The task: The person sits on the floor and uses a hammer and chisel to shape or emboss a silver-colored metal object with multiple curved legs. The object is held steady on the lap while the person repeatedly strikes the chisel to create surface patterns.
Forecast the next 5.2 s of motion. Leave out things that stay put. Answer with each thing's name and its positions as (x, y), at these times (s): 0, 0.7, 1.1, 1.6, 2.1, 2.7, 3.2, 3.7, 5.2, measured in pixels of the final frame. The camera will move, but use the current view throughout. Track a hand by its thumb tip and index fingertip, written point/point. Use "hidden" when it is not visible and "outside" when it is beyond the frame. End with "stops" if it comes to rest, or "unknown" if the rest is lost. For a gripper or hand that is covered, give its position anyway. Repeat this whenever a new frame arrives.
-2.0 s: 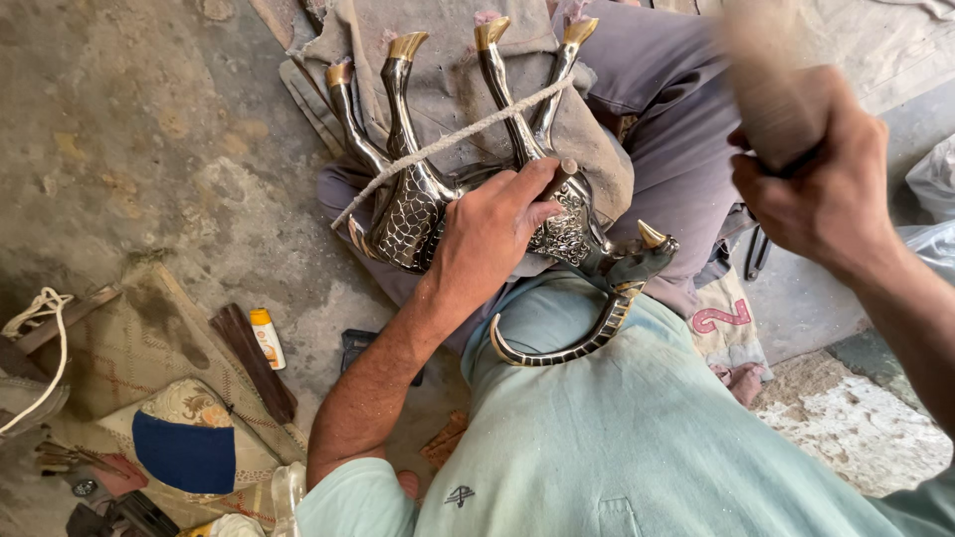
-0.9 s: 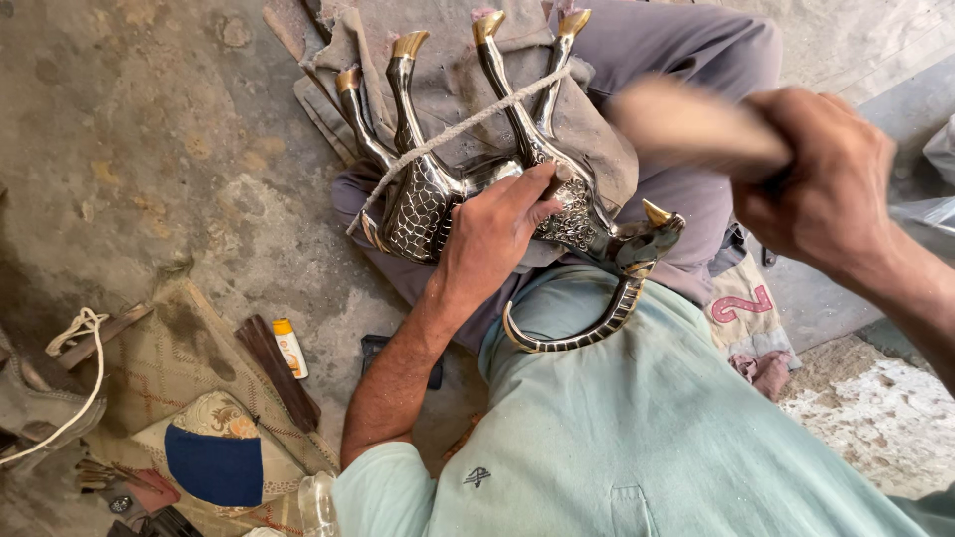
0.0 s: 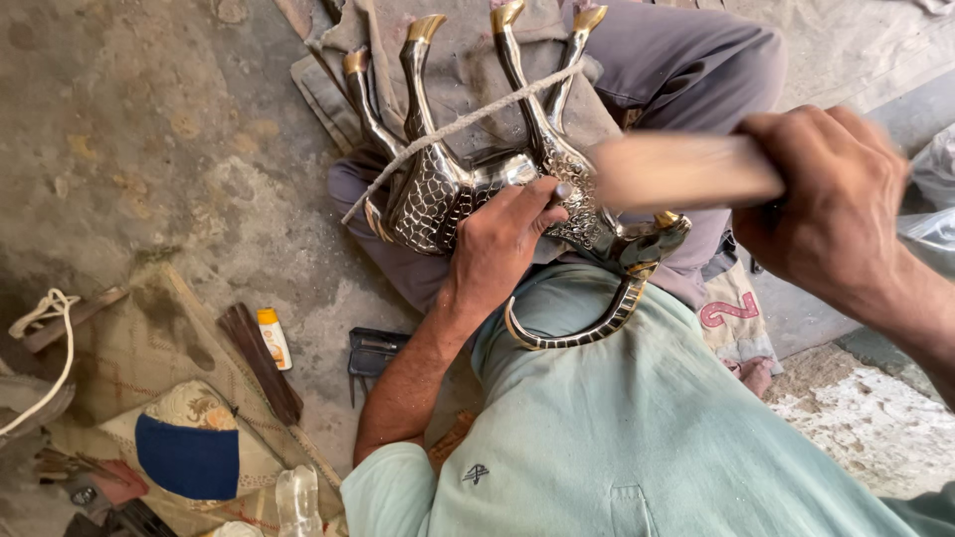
wooden mallet stick: (731, 169) (692, 162) (660, 154) (642, 155) (725, 21) (598, 24) (543, 33) (593, 50) (630, 49)
small chisel: (563, 194) hidden hidden hidden (513, 122) (515, 129) (519, 131) (522, 137) (542, 147)
left hand: (567, 211)/(560, 177) (555, 204)/(546, 177) (550, 208)/(541, 202) (532, 202)/(518, 199) (552, 132)/(516, 127) (550, 134)/(517, 126) (551, 140)/(525, 138) (548, 142)/(524, 134) (561, 156)/(540, 137)
right hand: (752, 170)/(754, 132) (739, 167)/(718, 112) (698, 149)/(679, 112) (686, 137)/(663, 91) (707, 85)/outside (684, 1)/outside (609, 24)/outside (662, 23)/outside (703, 28)/outside

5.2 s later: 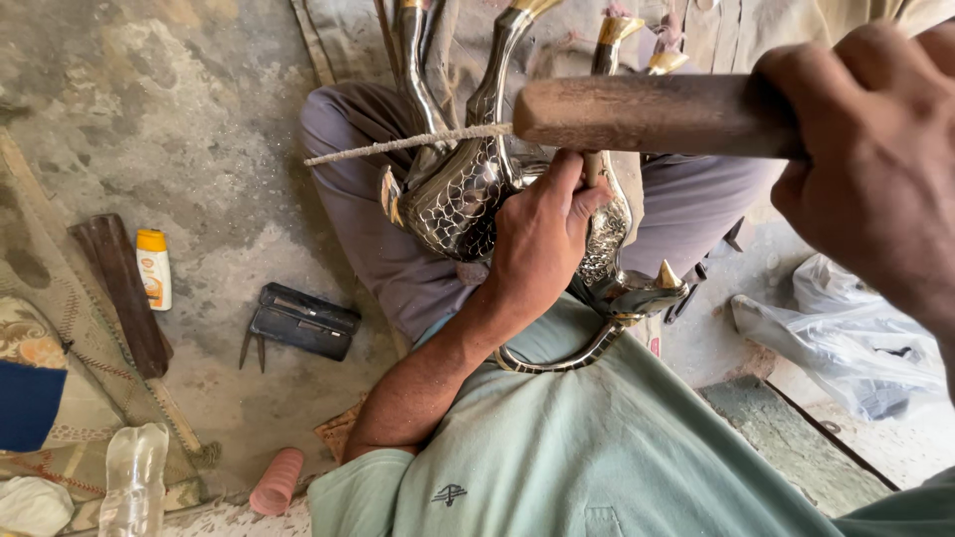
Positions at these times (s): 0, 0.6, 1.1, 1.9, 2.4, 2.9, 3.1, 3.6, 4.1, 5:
wooden mallet stick: (731, 115) (730, 97) (747, 132) (762, 100) (788, 94) (782, 141) (797, 142) (863, 115) (816, 168) (812, 222)
small chisel: (592, 169) (597, 161) (595, 175) (602, 162) (605, 165) (610, 183) (608, 183) (615, 183) (607, 195) (621, 221)
left hand: (611, 186)/(592, 157) (613, 190)/(595, 162) (615, 188)/(596, 170) (624, 191)/(600, 177) (621, 192)/(605, 169) (627, 198)/(614, 173) (627, 201)/(608, 178) (627, 206)/(621, 172) (619, 212)/(617, 181) (619, 232)/(626, 204)
right hand: (803, 128)/(789, 68) (795, 131)/(798, 82) (810, 152)/(794, 93) (804, 123)/(808, 92) (823, 129)/(810, 82) (856, 139)/(840, 100) (856, 144)/(838, 99) (855, 166)/(852, 111) (839, 182)/(855, 140) (813, 233)/(848, 186)

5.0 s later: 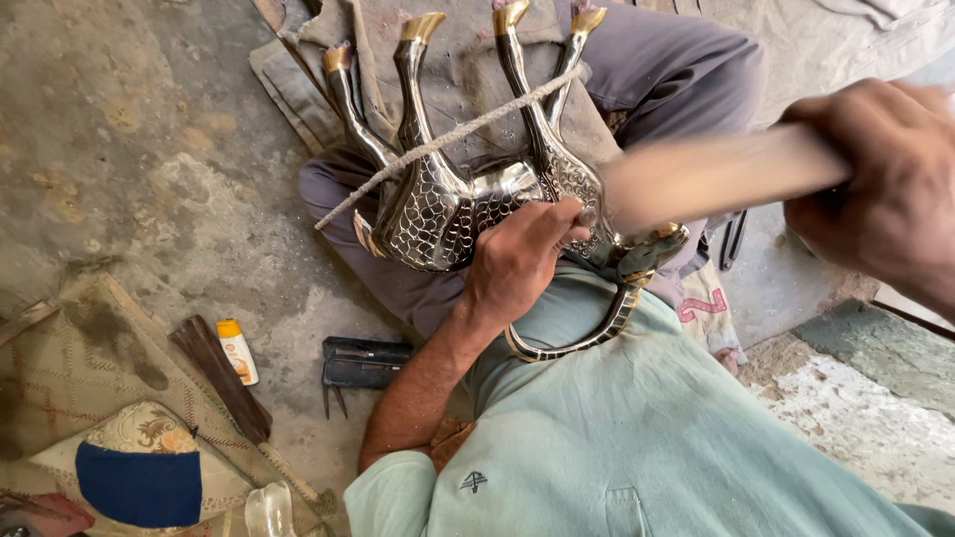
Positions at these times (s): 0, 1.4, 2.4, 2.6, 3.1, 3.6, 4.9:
wooden mallet stick: (776, 163) (779, 192) (707, 292) (772, 228) (807, 160) (660, 194) (563, 182)
small chisel: (582, 219) hidden hidden hidden (520, 237) hidden hidden
left hand: (586, 228)/(579, 203) (582, 236)/(594, 220) (605, 268)/(620, 262) (568, 252)/(569, 236) (548, 239)/(526, 230) (548, 241)/(528, 233) (542, 243)/(523, 253)
right hand: (782, 173)/(799, 116) (760, 205)/(776, 193) (709, 262)/(741, 257) (711, 259)/(749, 243) (727, 205)/(774, 174) (698, 173)/(694, 135) (613, 164)/(561, 137)

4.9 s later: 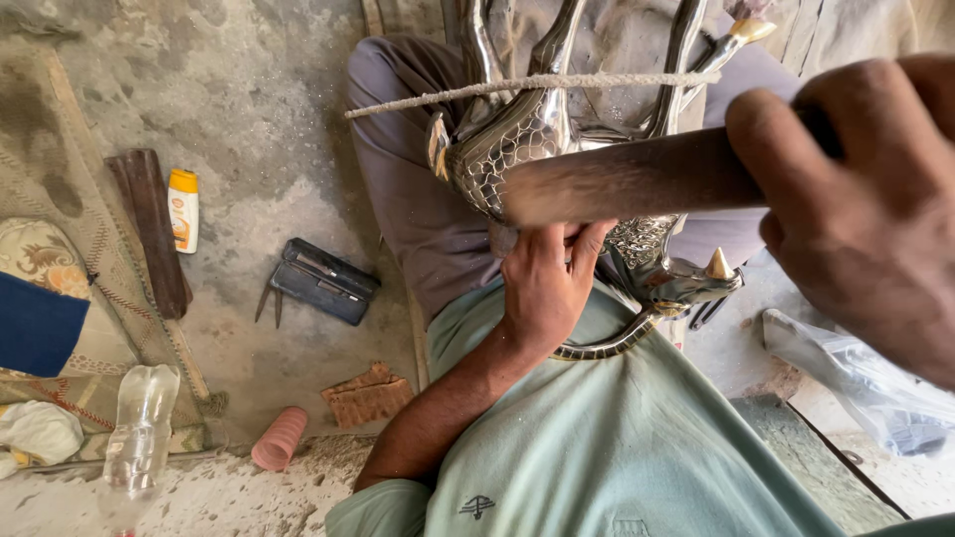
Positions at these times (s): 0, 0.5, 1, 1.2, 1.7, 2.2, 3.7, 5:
wooden mallet stick: (709, 170) (731, 208) (898, 128) (798, 190) (793, 191) (779, 205) (898, 139) (906, 239)
small chisel: hidden hidden (461, 259) (439, 268) (461, 255) (654, 115) (725, 116) (465, 162)
left hand: (607, 227)/(580, 230) (601, 230)/(575, 211) (495, 248)/(475, 238) (465, 257)/(442, 245) (492, 255)/(469, 239) (667, 157)/(670, 96) (715, 158)/(741, 96) (502, 167)/(484, 156)
right hand: (772, 175)/(747, 120) (751, 196)/(752, 155) (831, 169)/(886, 135) (748, 211)/(780, 193) (739, 217)/(769, 206) (732, 222)/(761, 212) (924, 148)/outside (819, 254)/(863, 243)

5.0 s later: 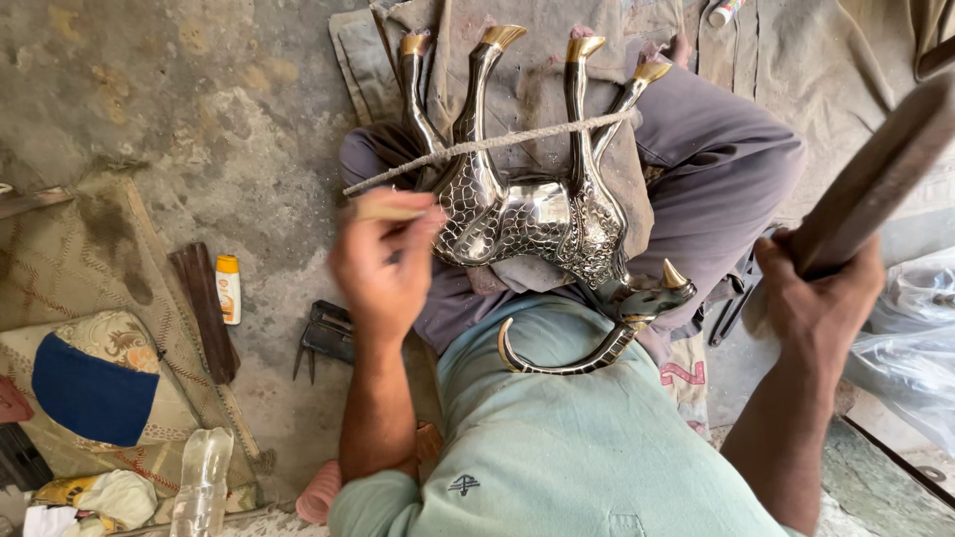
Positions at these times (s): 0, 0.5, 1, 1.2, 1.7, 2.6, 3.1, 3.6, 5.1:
wooden mallet stick: (843, 216) (718, 242) (681, 272) (672, 278) (725, 211) (655, 84) (633, 106) (647, 82) (671, 65)
small chisel: (400, 213) (372, 192) (352, 178) (331, 185) (460, 248) (494, 215) (493, 209) (493, 203) (505, 206)
silver metal ibex figurine: (533, 219) (528, 216) (513, 212) (510, 227) (515, 217) stops
left hand: (432, 213)/(415, 206) (398, 220)/(370, 195) (378, 195)/(362, 174) (359, 187)/(333, 169) (483, 248)/(452, 209) (519, 209)/(499, 195) (522, 201)/(503, 187) (524, 202)/(503, 191) (530, 205)/(517, 198)
right hand: (768, 244)/(807, 227) (705, 250)/(682, 248) (657, 304)/(636, 277) (651, 310)/(623, 281) (684, 234)/(699, 223) (677, 135)/(669, 43) (684, 103)/(674, 61) (700, 86)/(662, 33) (691, 102)/(687, 72)

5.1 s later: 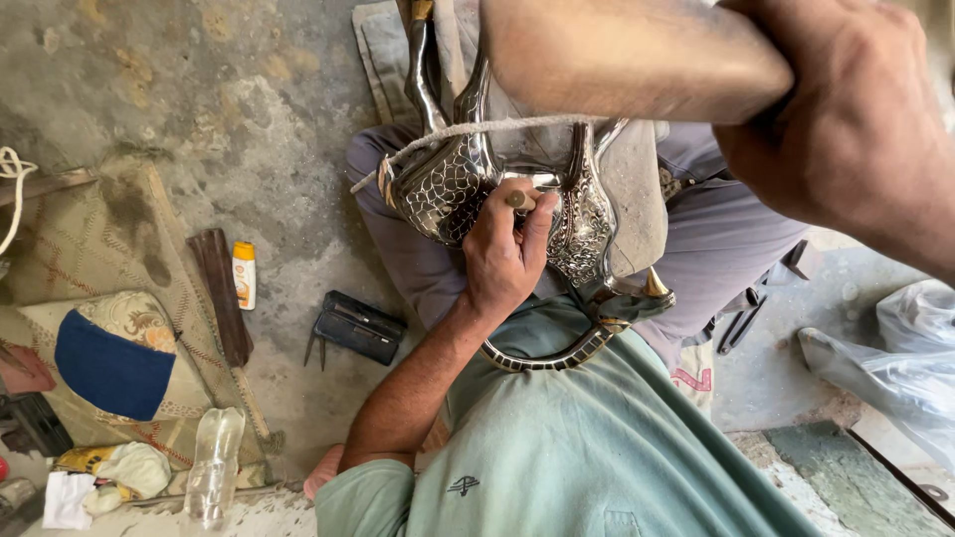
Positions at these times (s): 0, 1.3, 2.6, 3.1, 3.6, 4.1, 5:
wooden mallet stick: (701, 63) (771, 129) (711, 188) (792, 116) (709, 177) (713, 197) (732, 195)
small chisel: (524, 203) (535, 209) hidden (529, 211) hidden hidden (452, 211)
left hand: (550, 202)/(537, 195) (557, 215)/(541, 193) (542, 222)/(527, 189) (552, 216)/(535, 191) (549, 230)/(536, 209) (551, 231)/(540, 211) (494, 212)/(466, 192)
right hand: (721, 102)/(718, 70) (742, 191)/(758, 110) (735, 155)/(750, 144) (711, 167)/(722, 138) (757, 147)/(770, 140) (743, 181)/(770, 167) (751, 221)/(749, 146)

